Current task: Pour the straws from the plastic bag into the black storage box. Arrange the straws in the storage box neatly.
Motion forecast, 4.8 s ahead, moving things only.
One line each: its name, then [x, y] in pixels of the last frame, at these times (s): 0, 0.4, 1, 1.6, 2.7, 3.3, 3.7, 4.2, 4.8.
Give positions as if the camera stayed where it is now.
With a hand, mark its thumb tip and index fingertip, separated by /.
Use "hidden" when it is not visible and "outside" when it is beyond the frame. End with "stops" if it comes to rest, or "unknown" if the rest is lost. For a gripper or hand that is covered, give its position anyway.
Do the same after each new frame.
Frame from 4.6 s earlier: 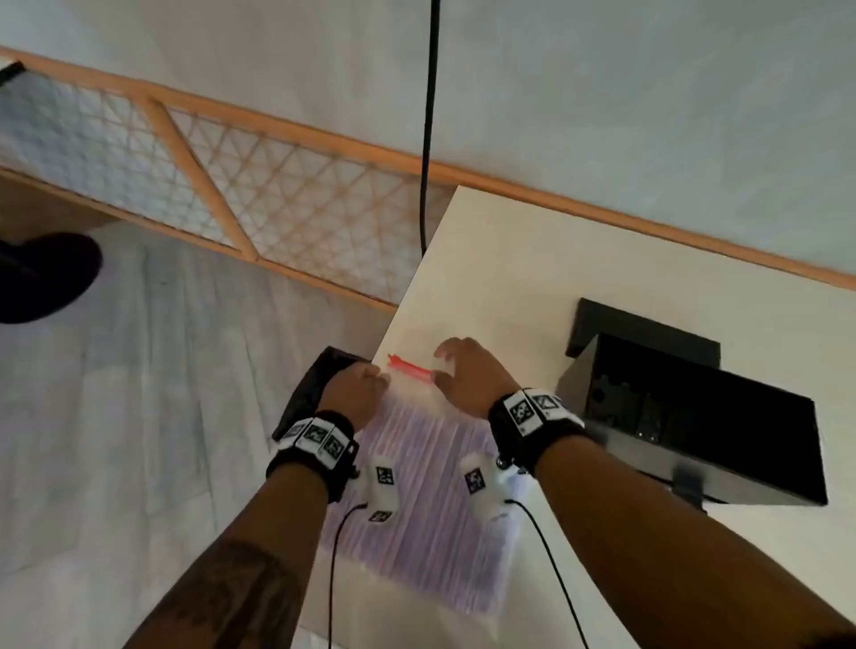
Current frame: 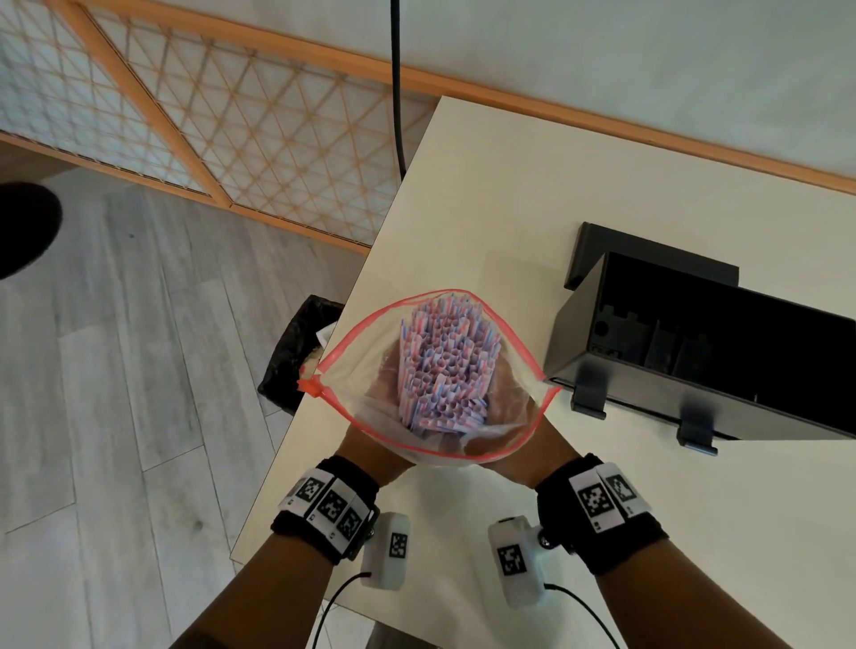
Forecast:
clear zip bag with red seal: hidden [429, 408] [771, 267] [831, 304] outside outside outside [461, 361] [532, 352]
bundle of pink and blue striped straws: hidden [449, 353] [638, 284] [668, 327] [701, 338] [679, 331] [679, 331] [679, 331] [662, 322]

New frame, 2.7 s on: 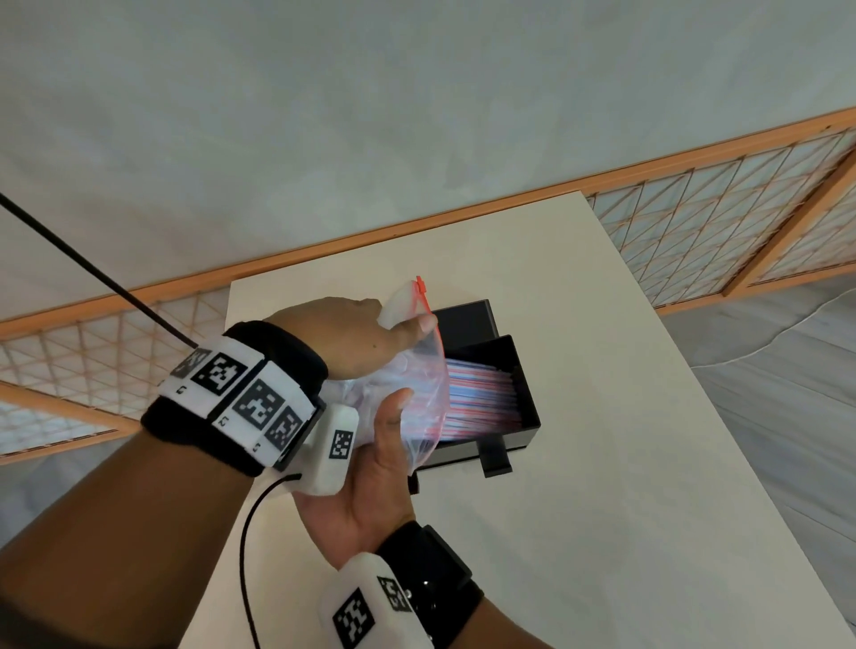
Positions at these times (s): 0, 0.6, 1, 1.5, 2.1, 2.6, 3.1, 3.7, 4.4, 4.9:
clear zip bag with red seal: [391, 388] [263, 434] [76, 548] [175, 571] [225, 535] stops
bundle of pink and blue striped straws: [435, 399] [416, 403] [416, 403] [416, 403] [402, 403] [399, 404] [400, 404] [409, 414] [399, 410] [398, 408]
left hand: [432, 313]/[376, 349] [300, 338]/[269, 350] [48, 467]/[98, 463] [127, 542]/[157, 527] [200, 482]/[193, 503] [293, 366]/[322, 361] [333, 374]/[354, 367] [341, 384]/[355, 387] [315, 418]/[325, 384] [321, 408]/[329, 375]
right hand: [385, 383]/[298, 372] [251, 438]/[127, 451] [100, 590]/[121, 519] [276, 587]/[296, 535] [409, 471]/[429, 386] [404, 484]/[394, 344] [400, 475]/[384, 349] [437, 474]/[397, 388] [414, 473]/[392, 394] [417, 467]/[386, 403]

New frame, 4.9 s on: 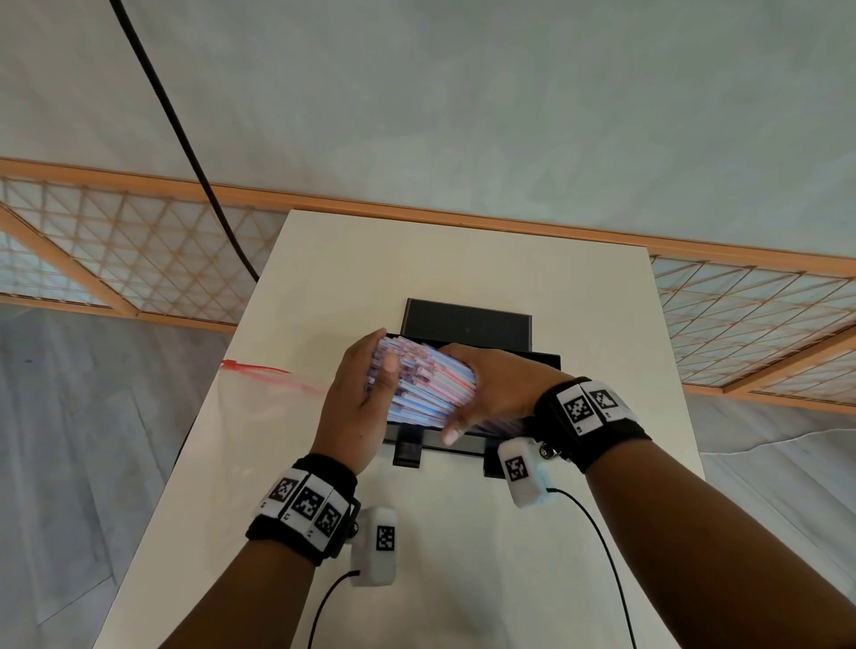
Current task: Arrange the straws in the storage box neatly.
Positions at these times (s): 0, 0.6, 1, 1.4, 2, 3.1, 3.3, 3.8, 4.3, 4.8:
left hand: [385, 358]/[388, 330] [375, 353]/[386, 333] [383, 356]/[386, 329] [392, 360]/[403, 346] [389, 365]/[391, 341] [366, 358]/[388, 332] [369, 355]/[391, 331] [368, 347]/[394, 329] [402, 382]/[392, 340] [447, 399]/[402, 336]
right hand: [445, 443]/[429, 375] [438, 440]/[426, 366] [433, 439]/[436, 377] [424, 438]/[432, 361] [433, 448]/[417, 360] [415, 432]/[399, 382] [414, 430]/[396, 382] [413, 421]/[413, 369] [436, 449]/[451, 350] [414, 430]/[419, 363]

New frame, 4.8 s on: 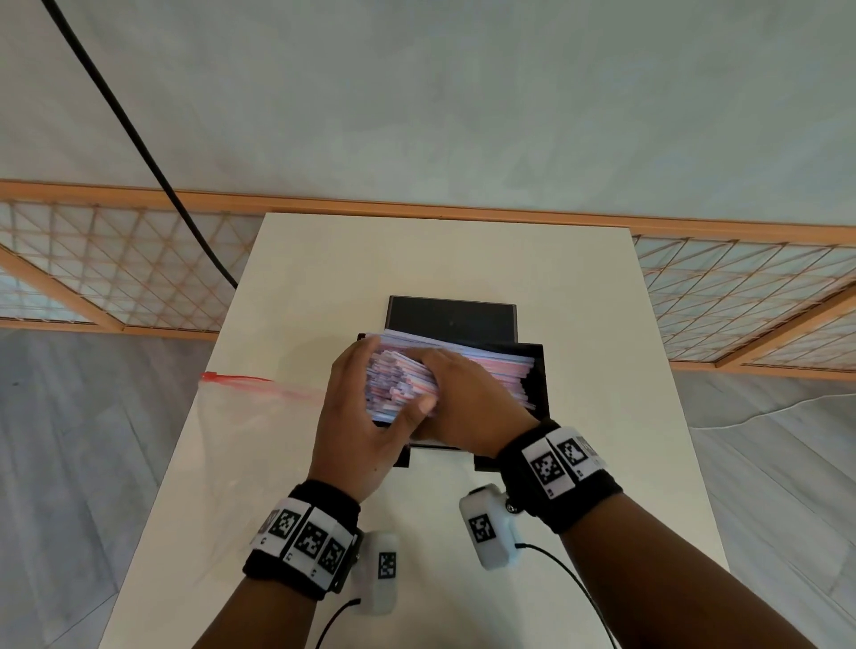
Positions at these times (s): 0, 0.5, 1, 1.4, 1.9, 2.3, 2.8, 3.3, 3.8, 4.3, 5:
bundle of pink and blue striped straws: [417, 377] [409, 380] [406, 382] [406, 378] [404, 375] [405, 376] [407, 377] [427, 384] [448, 379] [452, 373] [449, 365]
left hand: [426, 398]/[378, 337] [401, 387]/[370, 343] [393, 384]/[364, 339] [391, 380]/[366, 341] [394, 378]/[365, 336] [391, 381]/[368, 335] [390, 382]/[358, 336] [401, 382]/[361, 336] [400, 370]/[372, 335] [398, 365]/[381, 333] [395, 372]/[376, 335]
right hand: [398, 430]/[400, 362] [401, 439]/[390, 377] [395, 442]/[375, 385] [397, 433]/[377, 388] [393, 438]/[372, 388] [387, 440]/[366, 383] [391, 443]/[379, 378] [406, 444]/[417, 357] [398, 436]/[406, 373] [388, 428]/[392, 375] [381, 442]/[380, 396]

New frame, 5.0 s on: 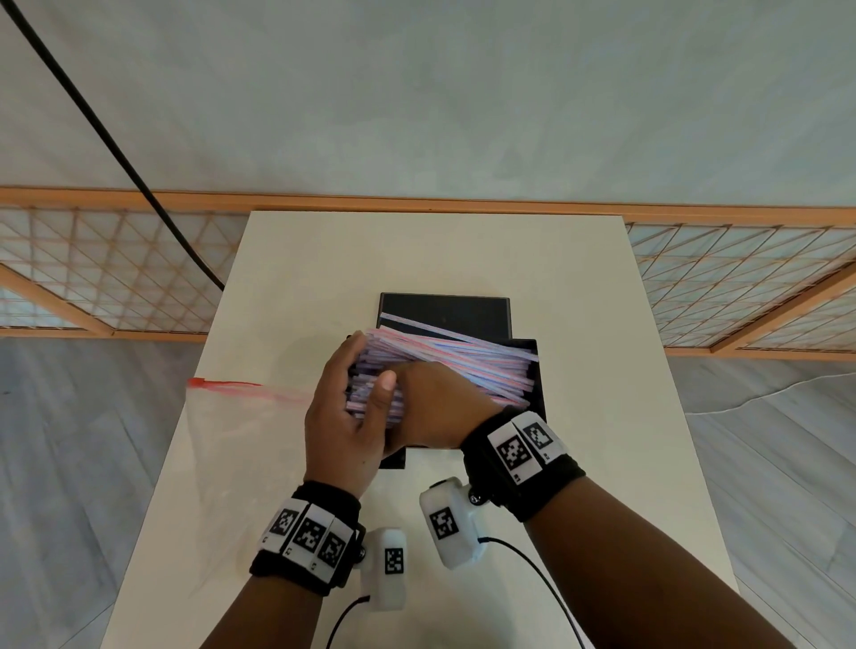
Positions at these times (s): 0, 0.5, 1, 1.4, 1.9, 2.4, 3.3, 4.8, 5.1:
left hand: [386, 375]/[365, 336] [400, 362]/[378, 307] [389, 368]/[368, 324] [375, 367]/[362, 323] [372, 371]/[359, 330] [396, 362]/[369, 320] [415, 370]/[420, 366] unknown
right hand: [375, 446]/[372, 398] [363, 451]/[371, 401] [364, 432]/[374, 390] [363, 428]/[371, 385] [373, 432]/[375, 364] [403, 429]/[435, 342] [419, 423]/[433, 373] unknown

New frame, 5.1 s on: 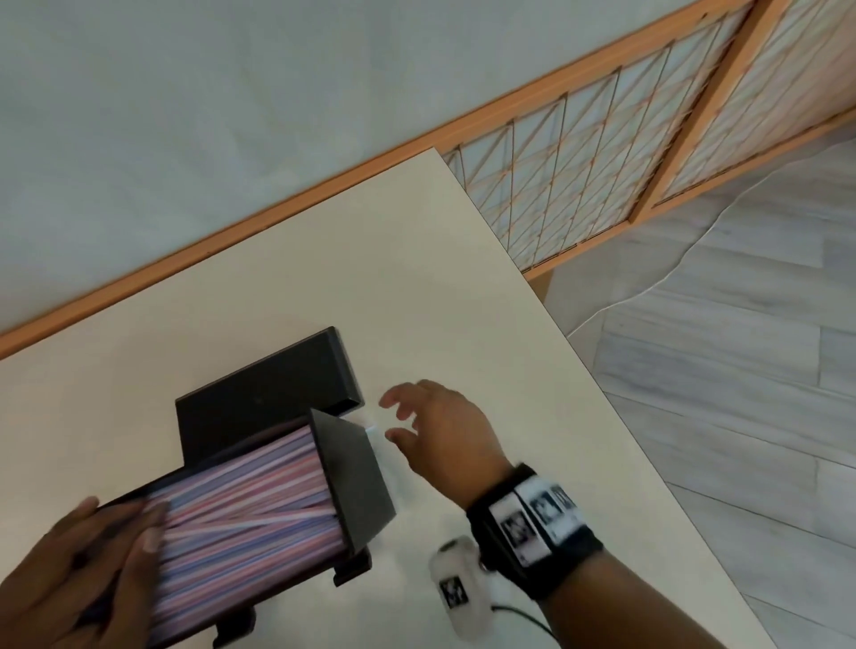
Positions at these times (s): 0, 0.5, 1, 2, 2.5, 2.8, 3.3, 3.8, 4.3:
bundle of pink and blue striped straws: hidden [237, 529] [170, 573] [116, 602] [145, 579] [152, 574] [150, 582] [161, 571] [162, 586]
black storage box: hidden [246, 529] [260, 513] [260, 513] [260, 513] [260, 513] [247, 530] [230, 549] [230, 549]

